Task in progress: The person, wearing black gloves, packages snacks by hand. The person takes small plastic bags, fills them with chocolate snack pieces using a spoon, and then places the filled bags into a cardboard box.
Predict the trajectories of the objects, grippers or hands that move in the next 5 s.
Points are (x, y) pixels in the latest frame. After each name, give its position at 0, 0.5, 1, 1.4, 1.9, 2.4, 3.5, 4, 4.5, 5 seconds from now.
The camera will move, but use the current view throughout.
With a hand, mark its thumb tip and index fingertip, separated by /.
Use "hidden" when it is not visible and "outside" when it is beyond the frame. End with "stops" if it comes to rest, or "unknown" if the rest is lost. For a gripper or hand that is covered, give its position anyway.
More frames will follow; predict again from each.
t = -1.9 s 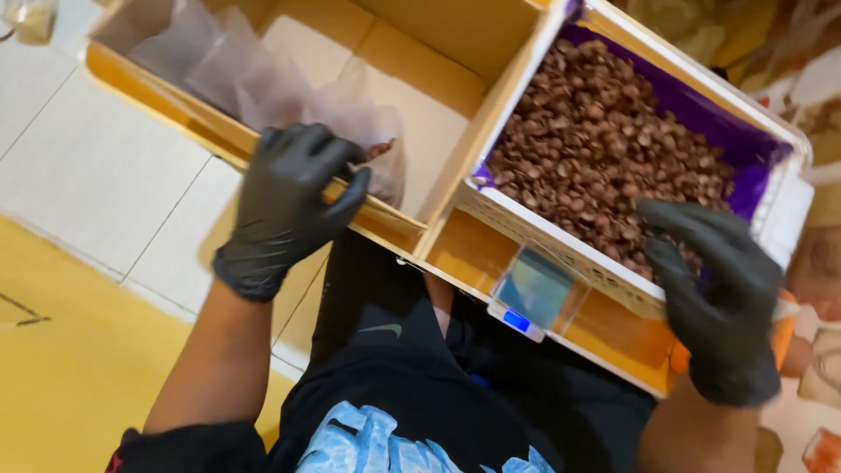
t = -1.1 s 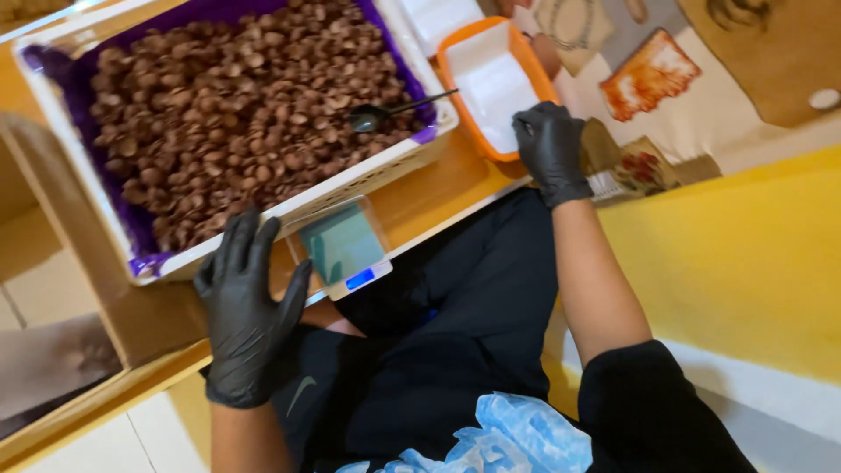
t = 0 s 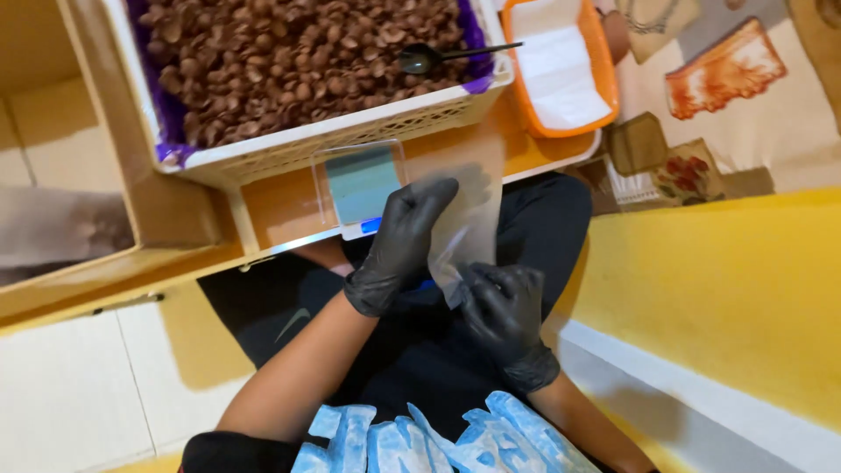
small translucent plastic bag: (463, 221) (442, 247) (452, 258) (439, 289) (432, 297) (460, 286) (414, 279) (424, 240) (413, 239) (382, 246)
left hand: (451, 185)/(462, 178) (454, 242)/(473, 234) (435, 263)/(454, 236) (471, 265)/(468, 254) (463, 259)/(461, 250) (450, 241)/(442, 240) (454, 272)/(443, 273) (425, 239)/(426, 239) (402, 206)/(391, 219) (424, 246)/(401, 195)
right hand: (464, 289)/(468, 282) (489, 218)/(511, 174) (491, 236)/(518, 194) (485, 256)/(507, 218) (496, 249)/(527, 210) (499, 243)/(528, 205) (459, 276)/(453, 264) (445, 286)/(429, 261) (432, 271)/(432, 257) (445, 263)/(435, 265)

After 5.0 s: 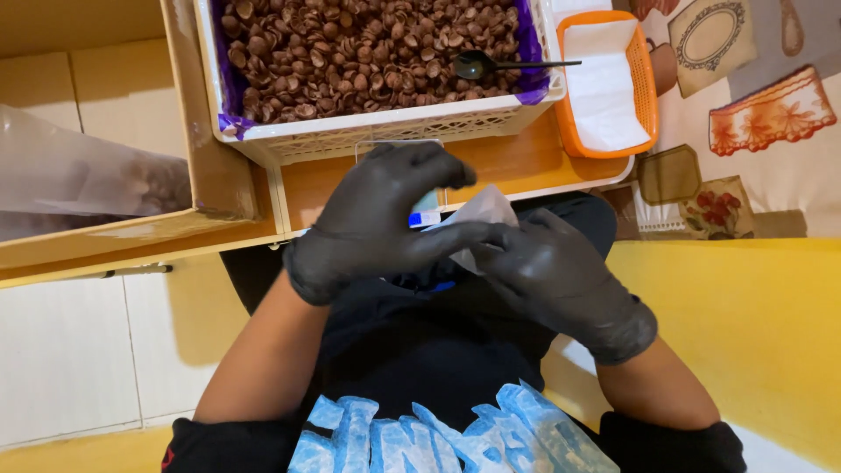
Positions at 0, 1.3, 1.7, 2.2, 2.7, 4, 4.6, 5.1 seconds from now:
small translucent plastic bag: (478, 223) (428, 215) (336, 126) outside outside outside outside outside
black plastic spoon: (507, 64) (507, 64) (503, 58) (489, 17) (349, 4) outside outside outside
left hand: (492, 234)/(471, 184) (443, 251)/(464, 175) (363, 164)/(342, 83) (288, 5)/outside outside (297, 14)/outside outside (386, 51)/outside
right hand: (491, 259)/(481, 260) (481, 229)/(437, 194) (523, 63)/(509, 40) (516, 25)/(496, 4) (358, 4)/outside outside outside outside

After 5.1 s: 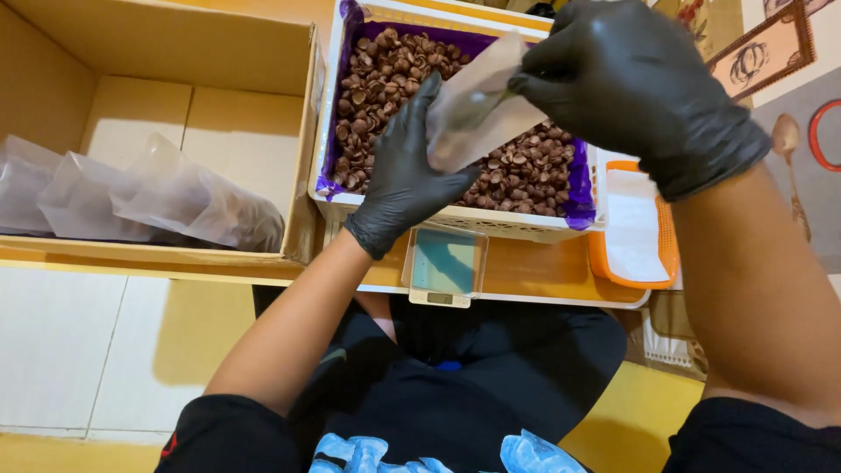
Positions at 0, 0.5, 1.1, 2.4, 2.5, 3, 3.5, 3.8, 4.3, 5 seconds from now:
small translucent plastic bag: (476, 108) (433, 90) (416, 86) (447, 106) (448, 111) (430, 106) (513, 98) (516, 99) (491, 99) (478, 133)
black plastic spoon: (502, 96) (546, 48) (492, 131) (515, 73) (478, 88) (449, 109) (545, 71) (551, 73) (509, 95) (535, 125)
left hand: (485, 170)/(436, 76) (437, 145)/(401, 87) (426, 137)/(385, 83) (437, 151)/(413, 88) (441, 156)/(416, 91) (440, 166)/(413, 99) (414, 147)/(399, 89) (422, 154)/(406, 93) (481, 170)/(465, 106) (445, 159)/(440, 134)
right hand: (517, 79)/(525, 69) (605, 60)/(584, 43) (505, 128)/(492, 123) (544, 67)/(526, 64) (499, 85)/(483, 76) (479, 112)/(461, 92) (571, 63)/(581, 63) (586, 65)/(612, 83) (519, 89)/(550, 102) (590, 140)/(554, 115)

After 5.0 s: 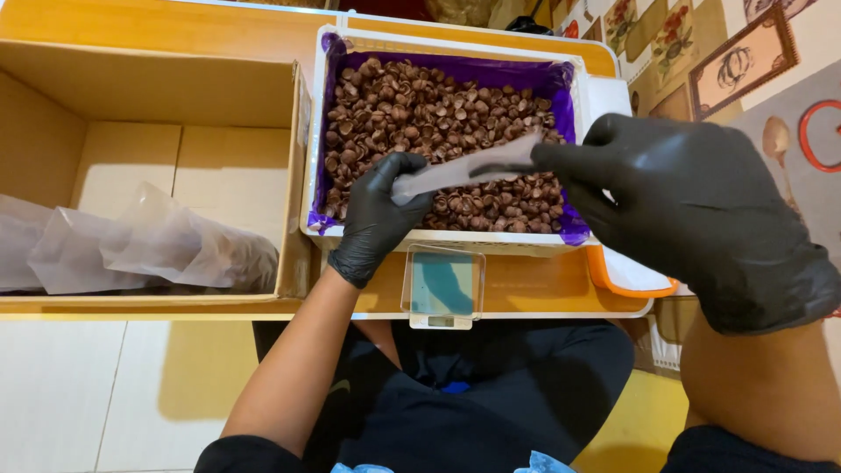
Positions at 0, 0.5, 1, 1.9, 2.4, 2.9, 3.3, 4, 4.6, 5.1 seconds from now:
small translucent plastic bag: (463, 168) (465, 156) (452, 179) (423, 169) (443, 180) (432, 147) (419, 141) (394, 122) (421, 130) (433, 142)
black plastic spoon: (515, 167) (512, 131) (486, 175) (433, 163) (486, 165) (582, 89) (546, 125) (477, 147) (538, 85) (487, 107)
left hand: (433, 192)/(426, 168) (430, 196)/(427, 164) (424, 201)/(428, 166) (433, 245)/(432, 176) (440, 216)/(425, 163) (424, 191)/(401, 145) (423, 183)/(394, 145) (412, 169)/(380, 138) (423, 177)/(394, 137) (429, 188)/(404, 147)
right hand: (573, 176)/(535, 152) (551, 148)/(530, 115) (481, 203)/(486, 153) (488, 132)/(436, 134) (546, 160)/(495, 134) (646, 119)/(617, 84) (555, 137)/(557, 131) (500, 152)/(483, 140) (590, 81)/(565, 76) (519, 97)/(486, 92)

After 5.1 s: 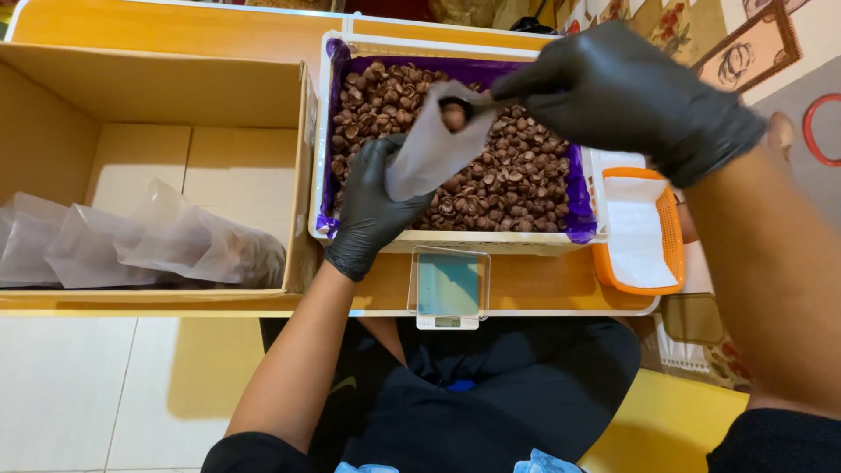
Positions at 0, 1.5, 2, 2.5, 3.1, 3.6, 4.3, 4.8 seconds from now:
small translucent plastic bag: (436, 142) (373, 115) (379, 117) (373, 119) (417, 132) (427, 152) (431, 147) (434, 147)
black plastic spoon: (489, 105) (519, 99) (467, 168) (445, 172) (524, 96) (517, 110) (528, 94) (537, 99)
left hand: (433, 187)/(408, 147) (408, 163)/(374, 137) (414, 165)/(374, 129) (410, 163)/(371, 130) (423, 179)/(391, 147) (428, 181)/(398, 142) (420, 187)/(403, 145) (419, 187)/(402, 145)
right hand: (519, 95)/(488, 91) (549, 100)/(530, 91) (479, 166)/(465, 159) (455, 173)/(441, 163) (562, 100)/(541, 89) (555, 99)/(531, 95) (572, 81)/(551, 82) (571, 84)/(563, 94)

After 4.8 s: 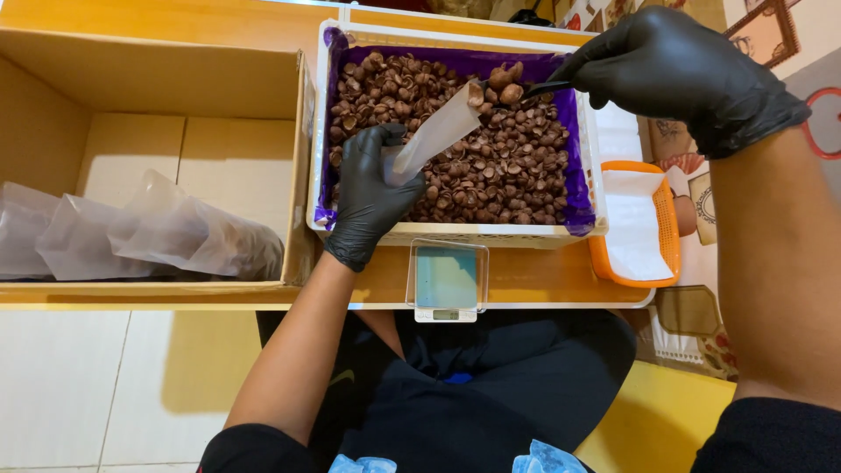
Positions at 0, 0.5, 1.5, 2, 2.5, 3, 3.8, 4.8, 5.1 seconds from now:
small translucent plastic bag: (434, 137) (434, 139) (427, 126) (466, 86) (481, 164) (515, 207) (521, 232) (464, 229) (468, 242)
black plastic spoon: (539, 88) (510, 102) (458, 102) (486, 58) (512, 169) (560, 201) (545, 226) (577, 244) (551, 251)
left hand: (418, 177)/(401, 134) (419, 178)/(406, 138) (426, 175)/(397, 127) (375, 158)/(398, 143) (402, 170)/(428, 151) (441, 209)/(436, 209) (458, 228)/(464, 210) (380, 211)/(390, 226) (401, 231)/(418, 215)
right hand: (573, 72)/(565, 82) (545, 84)/(525, 87) (475, 98)/(463, 82) (511, 49)/(526, 32) (621, 164)/(554, 128) (641, 207)/(624, 193) (616, 236)/(597, 234) (653, 257)/(641, 232) (611, 261)/(596, 233)

